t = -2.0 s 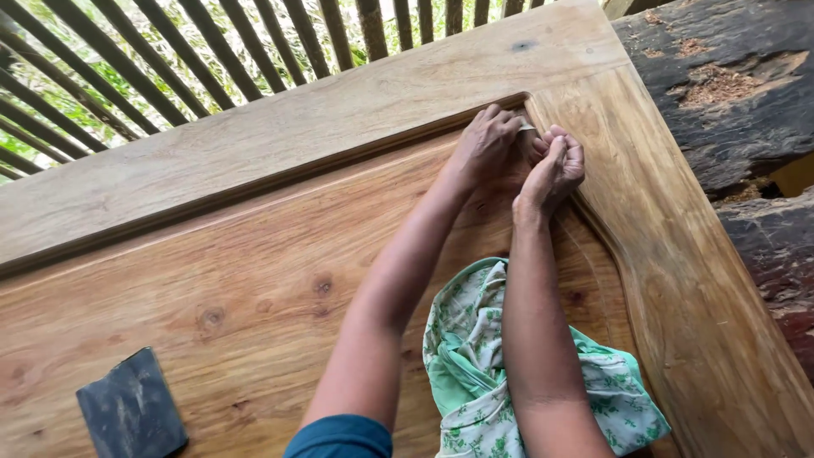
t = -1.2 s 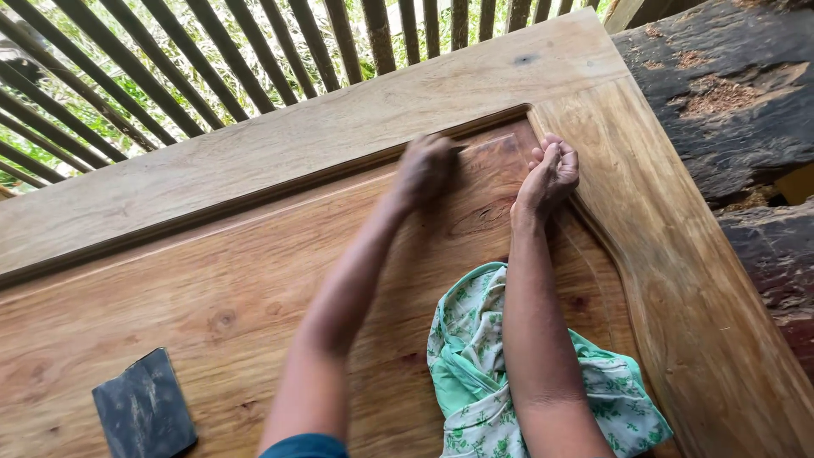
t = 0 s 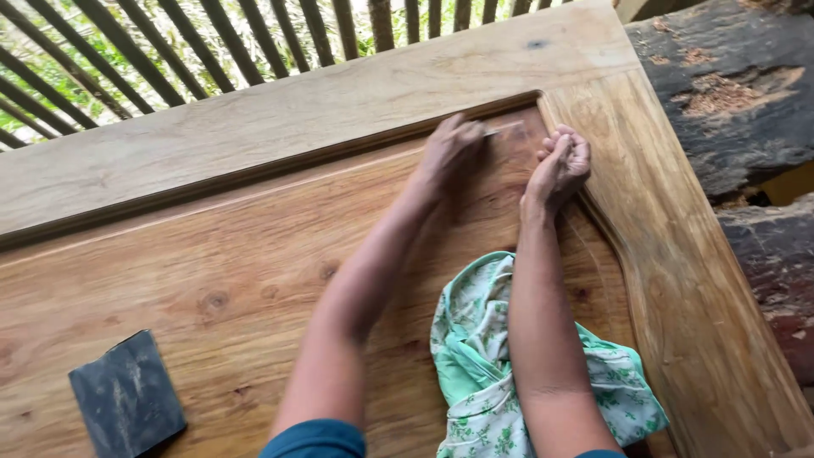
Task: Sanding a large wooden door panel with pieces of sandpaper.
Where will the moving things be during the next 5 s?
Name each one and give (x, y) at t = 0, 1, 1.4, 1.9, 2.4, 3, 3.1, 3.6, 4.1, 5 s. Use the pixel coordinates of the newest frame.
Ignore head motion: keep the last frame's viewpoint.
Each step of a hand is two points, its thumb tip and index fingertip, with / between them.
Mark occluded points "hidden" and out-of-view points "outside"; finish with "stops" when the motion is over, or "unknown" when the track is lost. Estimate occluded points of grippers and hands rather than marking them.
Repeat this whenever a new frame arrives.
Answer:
small folded sandpaper piece: (486, 134) (365, 132) (288, 138) (269, 128) (257, 127) (304, 122) (313, 127) (321, 138) (329, 141) (340, 125)
left hand: (480, 146)/(476, 133) (370, 143)/(384, 134) (286, 121)/(287, 128) (276, 117)/(279, 112) (230, 112)/(235, 86) (319, 133)/(293, 81) (326, 145)/(302, 82) (334, 148)/(316, 133) (342, 146)/(323, 135) (357, 135)/(334, 121)
right hand: (567, 135)/(562, 126) (578, 134)/(572, 126) (552, 134)/(546, 125) (545, 135)/(542, 126) (541, 139)/(539, 130) (539, 137)/(536, 127) (539, 136)/(536, 126) (542, 132)/(540, 123) stops

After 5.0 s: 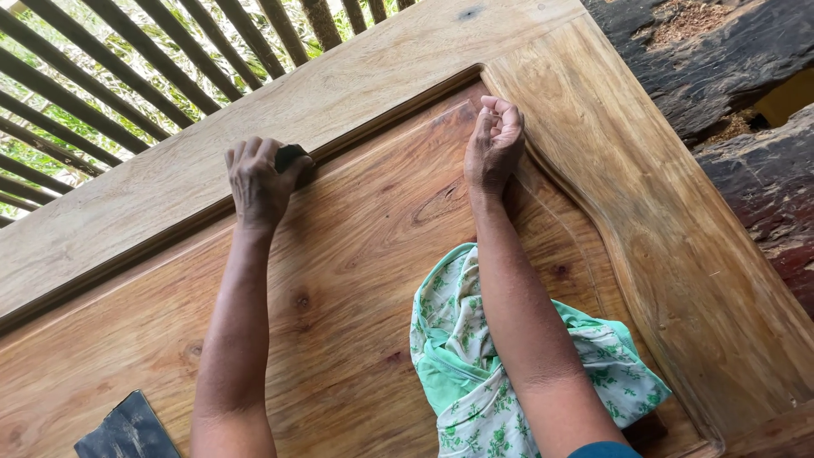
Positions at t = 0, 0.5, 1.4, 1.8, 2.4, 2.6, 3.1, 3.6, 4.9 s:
small folded sandpaper piece: (290, 158) (407, 87) (433, 65) (441, 61) (425, 70) (455, 44) (449, 60) (346, 119) (273, 190)
left hand: (309, 162)/(282, 156) (418, 91)/(399, 88) (459, 71)/(429, 68) (452, 73)/(434, 60) (441, 79)/(423, 70) (467, 58)/(448, 55) (456, 75)/(440, 61) (368, 127)/(345, 122) (292, 194)/(266, 192)
right hand: (483, 111)/(480, 103) (509, 107)/(507, 95) (513, 114)/(511, 99) (514, 114)/(513, 98) (516, 115)/(514, 99) (518, 115)/(516, 99) (519, 116)/(518, 101) (517, 119)/(516, 106) (507, 121)/(501, 111)

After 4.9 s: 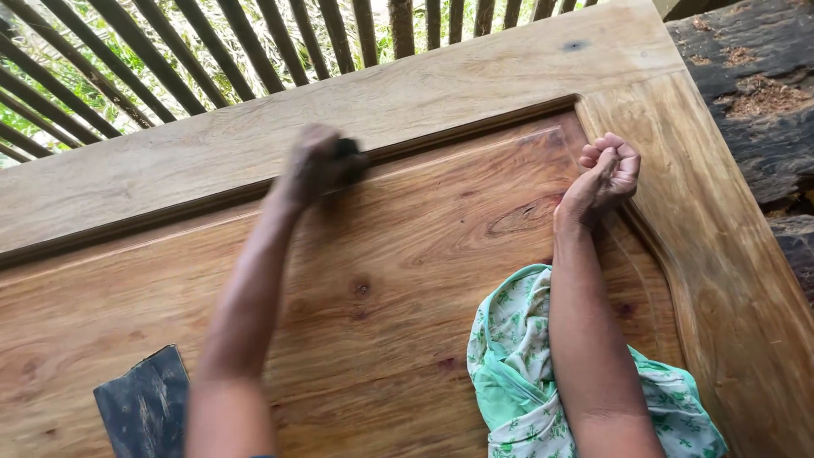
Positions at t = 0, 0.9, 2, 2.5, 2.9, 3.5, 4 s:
small folded sandpaper piece: (346, 150) (336, 154) (404, 126) (404, 132) (425, 126) (558, 97) (556, 102)
left hand: (363, 159)/(339, 150) (356, 161)/(332, 153) (404, 131)/(395, 123) (400, 136)/(398, 129) (419, 128)/(413, 124) (545, 89)/(535, 93) (547, 98)/(535, 98)
right hand: (609, 149)/(606, 137) (611, 155)/(608, 147) (611, 149)/(610, 139) (614, 150)/(614, 141) (615, 149)/(616, 137) (622, 148)/(623, 132) (622, 149)/(626, 135)

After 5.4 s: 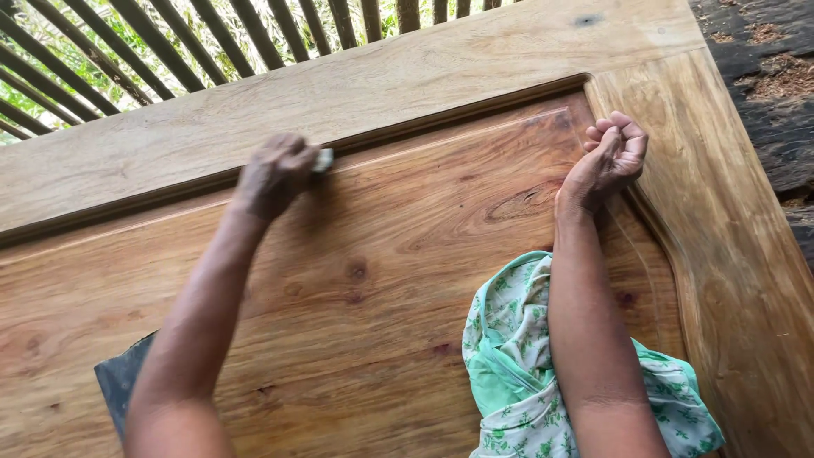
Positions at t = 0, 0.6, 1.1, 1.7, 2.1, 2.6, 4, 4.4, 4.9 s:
small folded sandpaper piece: (322, 160) (443, 129) (166, 195) (368, 143) (581, 72) (292, 122) (555, 63) (262, 161) (264, 167)
left hand: (308, 154)/(313, 156) (430, 125)/(433, 114) (155, 194)/(160, 190) (363, 146)/(357, 143) (564, 80)/(562, 65) (319, 130)/(302, 128) (563, 50)/(539, 62) (272, 150)/(260, 155) (248, 150)/(251, 162)
right hand: (613, 128)/(614, 116) (620, 126)/(619, 111) (620, 127)/(617, 112) (636, 120)/(638, 111) (619, 119)/(619, 108) (609, 116)/(609, 104) (618, 119)/(619, 102) (623, 118)/(624, 104) (608, 119)/(606, 102)

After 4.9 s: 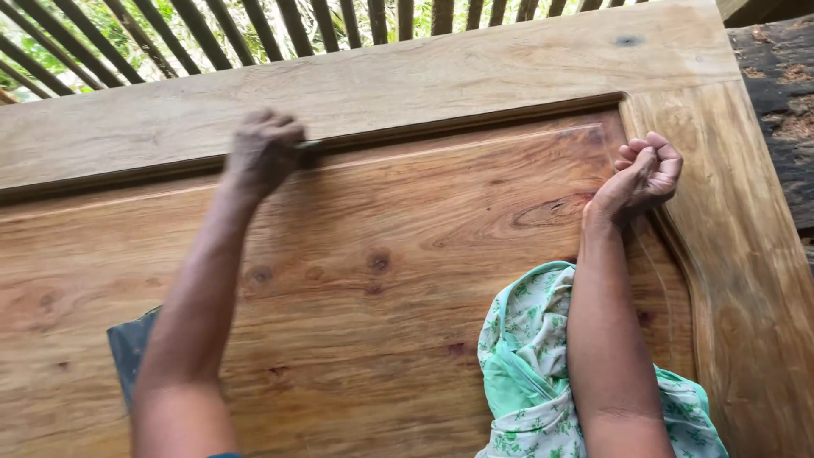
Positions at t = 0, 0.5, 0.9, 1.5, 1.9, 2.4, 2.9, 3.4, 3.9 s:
small folded sandpaper piece: (307, 149) (215, 162) (253, 155) (129, 202) (326, 141) (271, 137) (232, 151) (208, 156) (240, 153)
left hand: (295, 130)/(295, 142) (217, 147)/(200, 158) (233, 142)/(239, 160) (136, 201)/(125, 202) (329, 142)/(318, 133) (273, 144)/(265, 136) (247, 153)/(235, 150) (227, 158)/(211, 155) (238, 157)/(234, 148)
right hand: (651, 152)/(651, 136) (680, 165)/(677, 153) (679, 164)/(674, 148) (670, 167)/(666, 150) (673, 161)/(671, 146) (677, 168)/(673, 153) (672, 170)/(671, 154) (684, 172)/(682, 157) (683, 162)/(679, 150)

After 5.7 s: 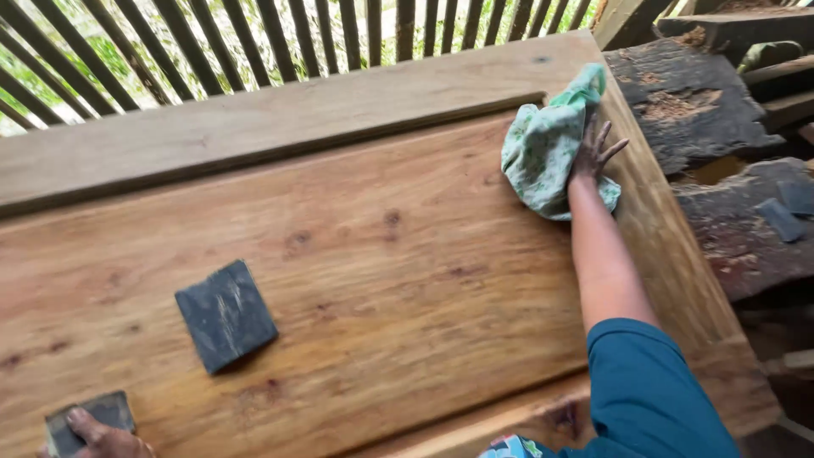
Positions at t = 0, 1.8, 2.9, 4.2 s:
small folded sandpaper piece: (92, 422) hidden outside (56, 227)
green and white floral cloth: (549, 153) (453, 272) outside (82, 405)
left hand: (41, 410)/(10, 445) outside outside (45, 209)/(50, 216)
right hand: (559, 133)/(583, 107) (436, 317)/(464, 305) outside (199, 165)/(203, 143)

